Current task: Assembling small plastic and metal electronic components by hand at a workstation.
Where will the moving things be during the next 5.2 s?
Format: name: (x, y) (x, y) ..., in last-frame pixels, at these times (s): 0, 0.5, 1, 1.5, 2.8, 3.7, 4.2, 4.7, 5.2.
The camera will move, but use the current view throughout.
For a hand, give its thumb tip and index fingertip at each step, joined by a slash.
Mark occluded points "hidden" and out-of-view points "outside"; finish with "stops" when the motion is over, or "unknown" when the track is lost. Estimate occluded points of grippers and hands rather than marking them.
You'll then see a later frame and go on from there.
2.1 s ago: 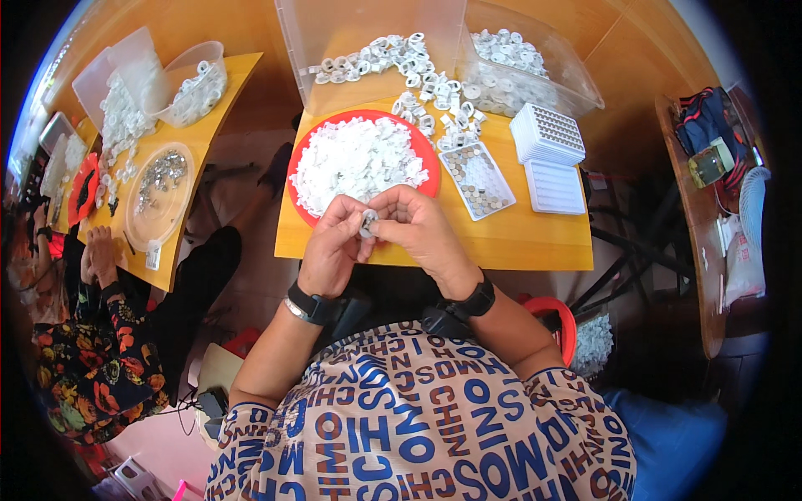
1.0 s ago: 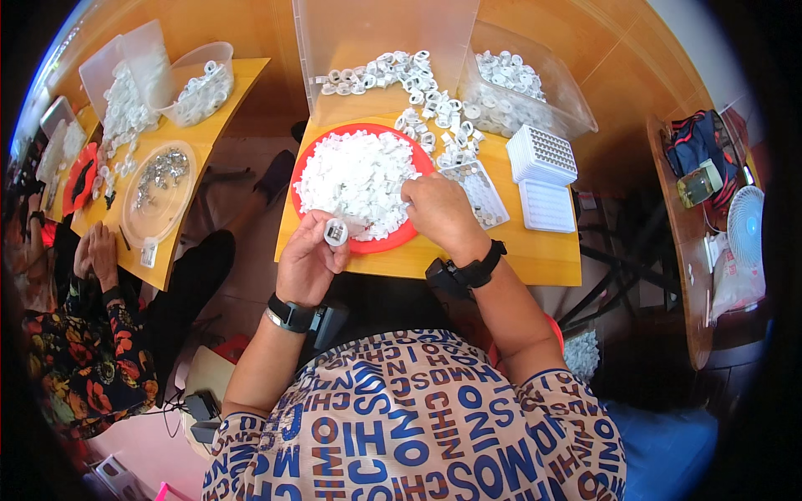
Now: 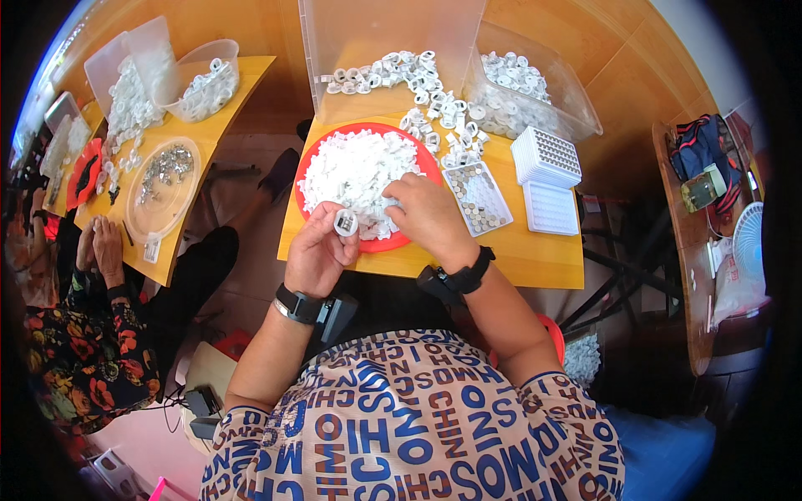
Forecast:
round white plastic housing: (346, 223) (354, 226) (353, 234) (361, 220) (342, 224) (347, 233) (355, 235) (365, 241) (364, 242)
small white plastic insert: (390, 202) (395, 190) (366, 213) (370, 204) (362, 218) (367, 217) (380, 215) (366, 240) (362, 243)
left hand: (326, 211)/(339, 211) (332, 213)/(346, 213) (330, 222)/(351, 221) (336, 212)/(357, 205) (323, 220)/(340, 216) (327, 223)/(344, 222) (335, 227)/(352, 228) (351, 226)/(365, 230) (351, 223)/(365, 225)
right hand: (394, 205)/(394, 198) (398, 194)/(396, 185) (376, 220)/(368, 206) (376, 208)/(368, 198) (370, 223)/(363, 213) (375, 220)/(369, 213) (391, 211)/(380, 206) (375, 230)/(368, 231) (372, 236)/(366, 233)

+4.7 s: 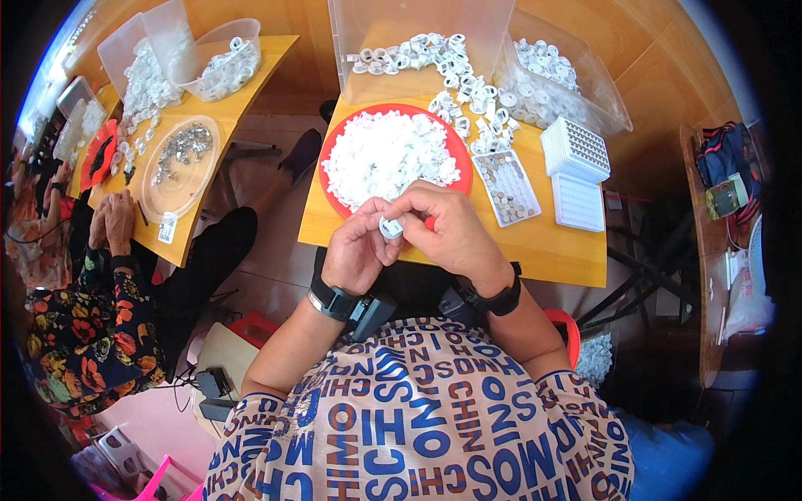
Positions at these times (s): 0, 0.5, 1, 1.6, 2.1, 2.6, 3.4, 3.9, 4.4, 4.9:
round white plastic housing: (390, 227) (388, 227) (384, 218) (389, 218) (391, 221) (392, 225) (390, 230) (397, 223) (403, 218) (398, 223)
small white plastic insert: (391, 225) (387, 229) (387, 221) (402, 206) (401, 213) (397, 223) (391, 227) (397, 220) (403, 215) (398, 220)
left hand: (375, 210)/(391, 214) (376, 207)/(390, 209) (366, 207)/(383, 207) (370, 206)/(384, 207) (375, 207)/(391, 209) (380, 208)/(392, 211) (379, 211)/(389, 213) (380, 205)/(394, 210) (394, 219)/(410, 208) (392, 226)/(402, 213)
right hand: (401, 215)/(393, 216) (398, 221)/(392, 218) (396, 225)/(393, 216) (406, 212)/(405, 196) (404, 214)/(404, 204) (402, 220)/(399, 212) (401, 225)/(400, 221) (397, 225)/(406, 208) (414, 221)/(412, 205) (413, 227)/(409, 209)

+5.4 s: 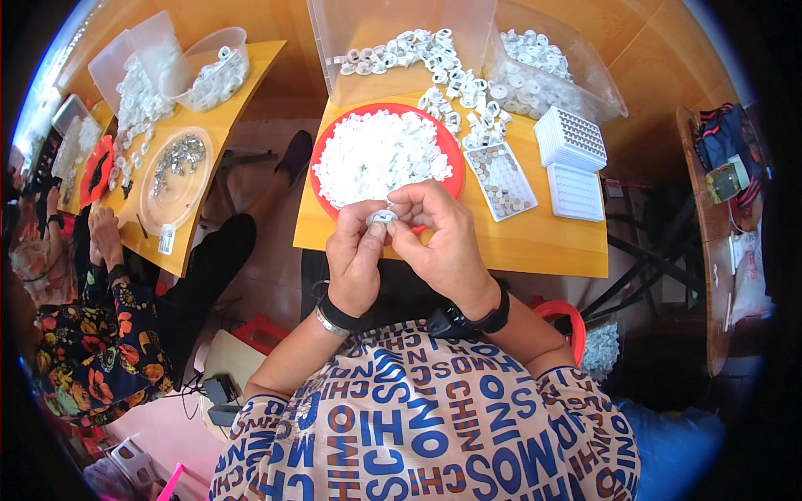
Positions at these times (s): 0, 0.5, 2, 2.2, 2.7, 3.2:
right hand: (393, 222)/(395, 203) (390, 224)/(393, 204) (402, 217)/(405, 204) (405, 218)/(404, 206) (403, 222)/(401, 213) (403, 224)/(400, 218)

